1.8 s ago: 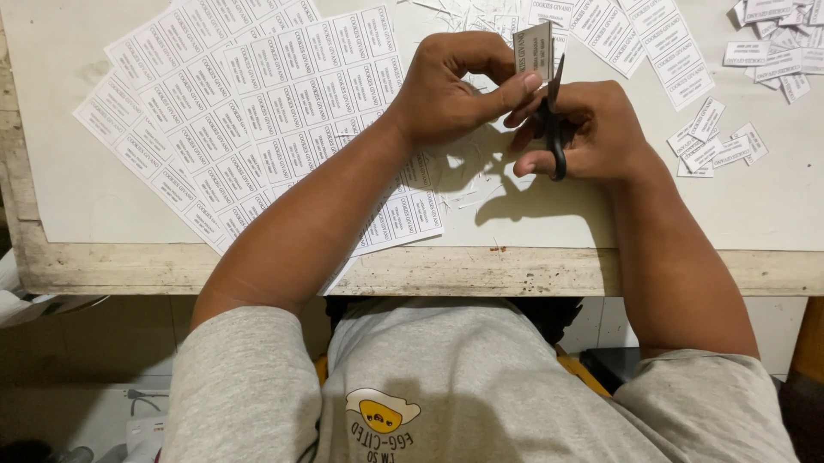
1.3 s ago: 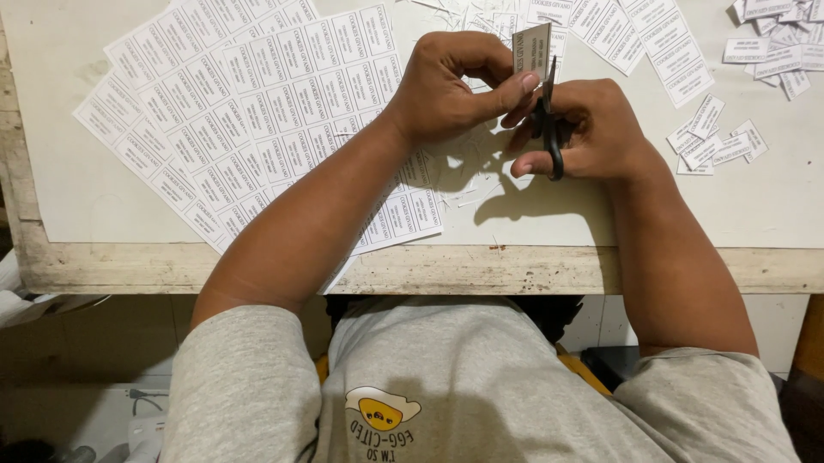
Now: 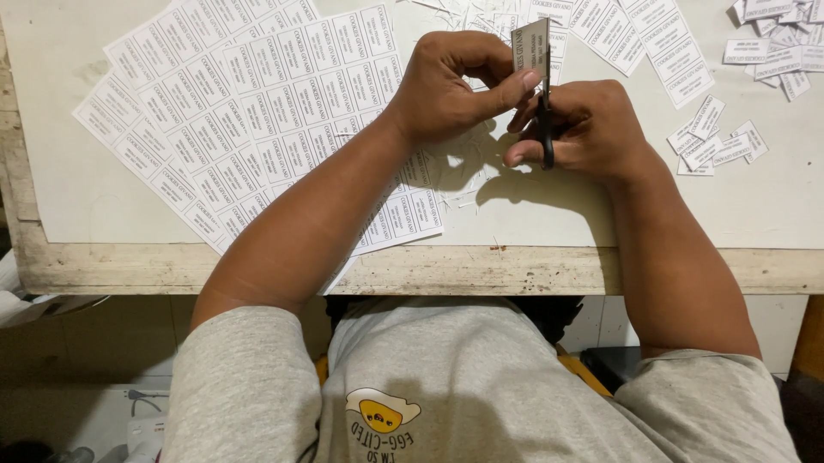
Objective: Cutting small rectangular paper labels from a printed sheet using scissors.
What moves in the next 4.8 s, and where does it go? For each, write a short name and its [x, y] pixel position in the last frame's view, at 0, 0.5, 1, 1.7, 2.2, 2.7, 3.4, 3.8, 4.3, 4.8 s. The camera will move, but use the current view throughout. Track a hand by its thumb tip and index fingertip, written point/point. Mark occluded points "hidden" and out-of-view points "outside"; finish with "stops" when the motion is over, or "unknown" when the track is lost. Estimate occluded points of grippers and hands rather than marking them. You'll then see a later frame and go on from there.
black-handled scissors: [545, 105] [550, 108] [553, 108] [604, 77] [599, 90] [574, 91] [554, 104] stops
small printed paper label: [530, 50] [537, 62] [543, 72] [550, 71] [549, 87] [523, 52] [529, 60] [523, 61] stops
left hand: [536, 80]/[517, 95] [538, 93]/[516, 103] [543, 102]/[515, 110] [543, 95]/[524, 109] [548, 99]/[543, 93] [533, 66]/[529, 73] [543, 74]/[531, 88] [537, 73]/[526, 90] [536, 75]/[521, 84] [533, 71]/[518, 80]
right hand: [509, 162]/[523, 133] [516, 166]/[527, 134] [517, 165]/[530, 132] [539, 109]/[556, 100] [541, 106]/[554, 104] [525, 133]/[538, 105] [517, 162]/[521, 124] stops

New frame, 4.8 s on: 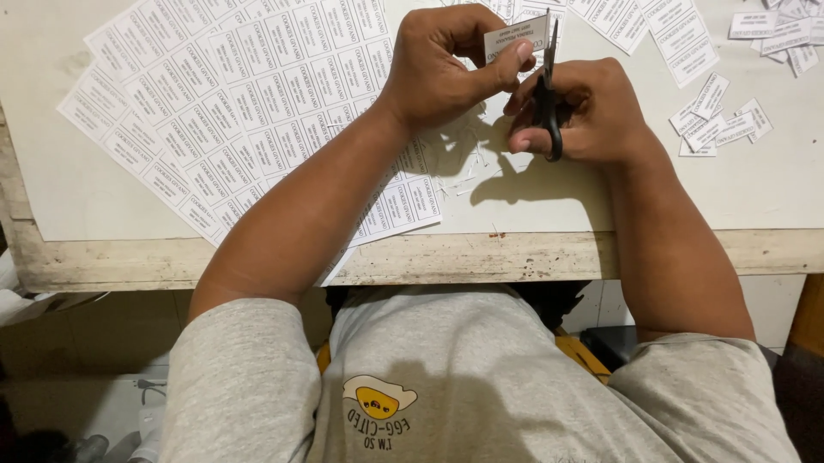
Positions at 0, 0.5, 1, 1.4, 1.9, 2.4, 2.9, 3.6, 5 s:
small printed paper label: [516, 40] [518, 41] [510, 32] [518, 45] [513, 34] [516, 40] [524, 59] [519, 44] [520, 46]
left hand: [529, 51]/[513, 60] [531, 53]/[514, 63] [525, 44]/[512, 59] [532, 59]/[516, 69] [528, 49]/[514, 64] [529, 54]/[516, 65] [537, 72]/[519, 82] [535, 59]/[521, 75] [534, 60]/[513, 81]

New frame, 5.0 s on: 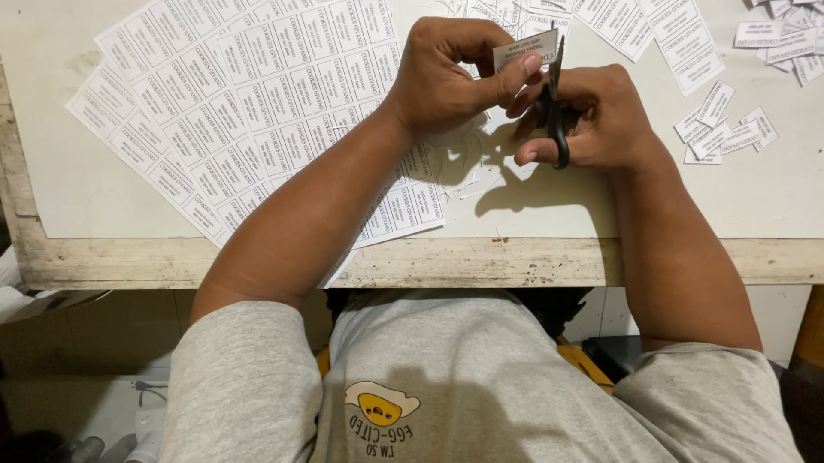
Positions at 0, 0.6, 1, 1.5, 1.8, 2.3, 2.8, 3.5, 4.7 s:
left hand: [540, 65]/[518, 86] [542, 65]/[523, 85] [540, 65]/[523, 84] [541, 67]/[520, 85] [539, 62]/[523, 77] stops
right hand: [517, 161]/[518, 114] [519, 162]/[521, 114] [513, 152]/[525, 119] [520, 160]/[524, 119] [514, 146]/[527, 115] [523, 162]/[522, 123] [521, 163]/[522, 123] [518, 153]/[525, 117] [511, 141]/[528, 112]

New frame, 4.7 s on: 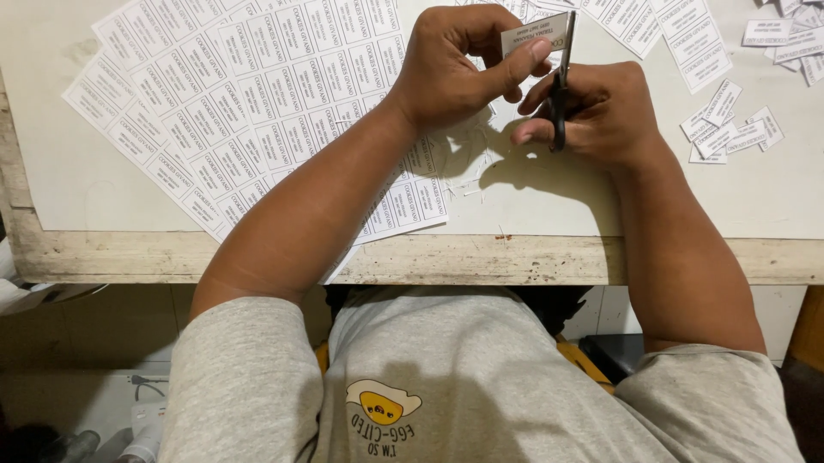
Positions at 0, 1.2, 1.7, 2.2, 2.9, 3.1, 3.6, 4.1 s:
black-handled scissors: [561, 84] [687, 41] [642, 57] [611, 59] [588, 76] [572, 83] [623, 60] [669, 55]
small printed paper label: [534, 35] [617, 22] [566, 63] [539, 20] [535, 26] [533, 22] [550, 44] [555, 60]
left hand: [546, 51]/[532, 66] [548, 48]/[521, 70] [565, 74]/[560, 66] [538, 31]/[526, 59] [535, 37]/[518, 55] [538, 42]/[507, 60] [555, 73]/[533, 80] [556, 86]/[556, 75]
right hand: [515, 138]/[533, 109] [639, 27]/[637, 51] [577, 59]/[583, 71] [543, 76]/[556, 80] [528, 96]/[545, 88] [516, 118]/[538, 97] [556, 70]/[568, 70] [592, 72]/[600, 51]

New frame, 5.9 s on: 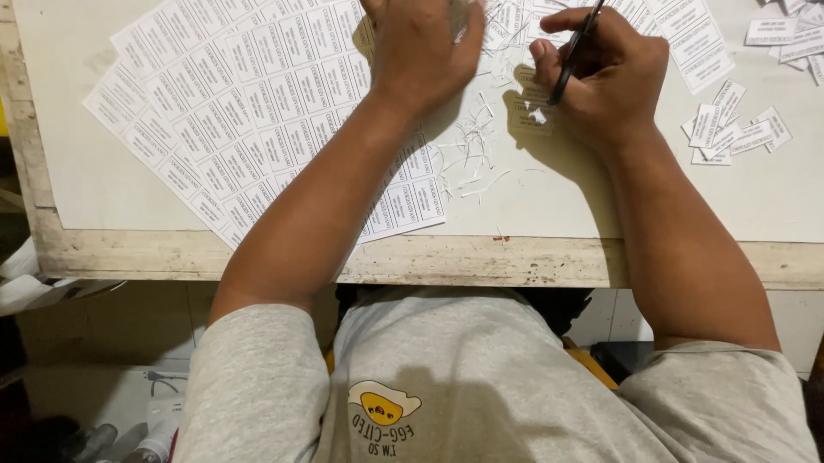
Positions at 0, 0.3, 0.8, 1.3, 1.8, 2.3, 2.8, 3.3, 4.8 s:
black-handled scissors: [577, 44] [585, 42] [586, 38] [633, 23] [611, 40] [622, 37] [609, 46] [602, 52] [544, 84]
small printed paper label: hidden [485, 34] [531, 34] [562, 11] [543, 50] [537, 54] [543, 46] [553, 41] [546, 21]
left hand: outside [478, 32]/[479, 20] [524, 31]/[529, 25] [496, 28]/[507, 23] [533, 47]/[516, 58] [516, 37]/[509, 60] [536, 57]/[527, 59] [541, 71]/[518, 84] [531, 53]/[524, 57]
right hand: [538, 42]/[551, 31] [544, 40]/[556, 32] [545, 38]/[558, 19] [583, 11]/[590, 20] [555, 43]/[562, 50] [563, 41]/[567, 57] [549, 58]/[561, 65] [540, 67]/[558, 72] [498, 142]/[510, 112]

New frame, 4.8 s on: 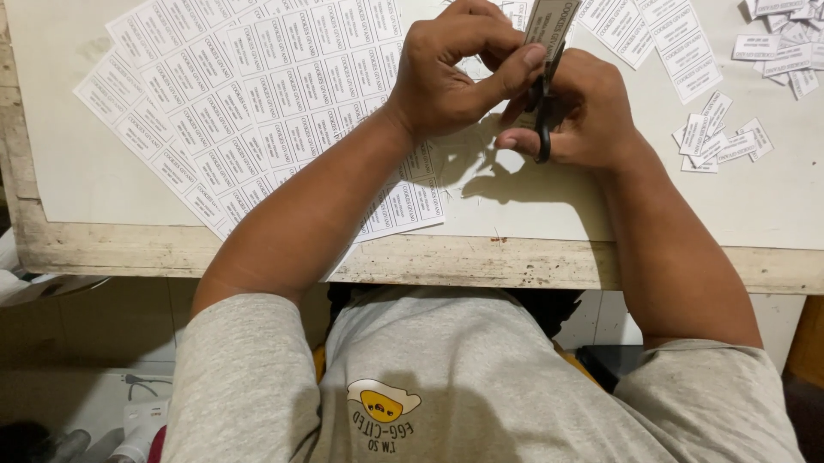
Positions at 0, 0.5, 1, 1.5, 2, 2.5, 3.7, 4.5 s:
small printed paper label: [551, 26] [542, 30] [539, 35] [539, 40] [538, 41] [539, 59] [528, 31] [534, 39]
left hand: [536, 56]/[528, 60] [535, 60]/[524, 71] [537, 60]/[510, 88] [536, 66]/[502, 89] [538, 68]/[508, 85] [536, 82]/[503, 93] [536, 57]/[525, 73] [534, 65]/[511, 81]
right hand: [499, 143]/[510, 115] [503, 150]/[508, 120] [502, 146]/[516, 120] [503, 144]/[514, 112] [501, 140]/[538, 113] [507, 142]/[539, 115] [506, 150]/[513, 111] [502, 142]/[544, 116]

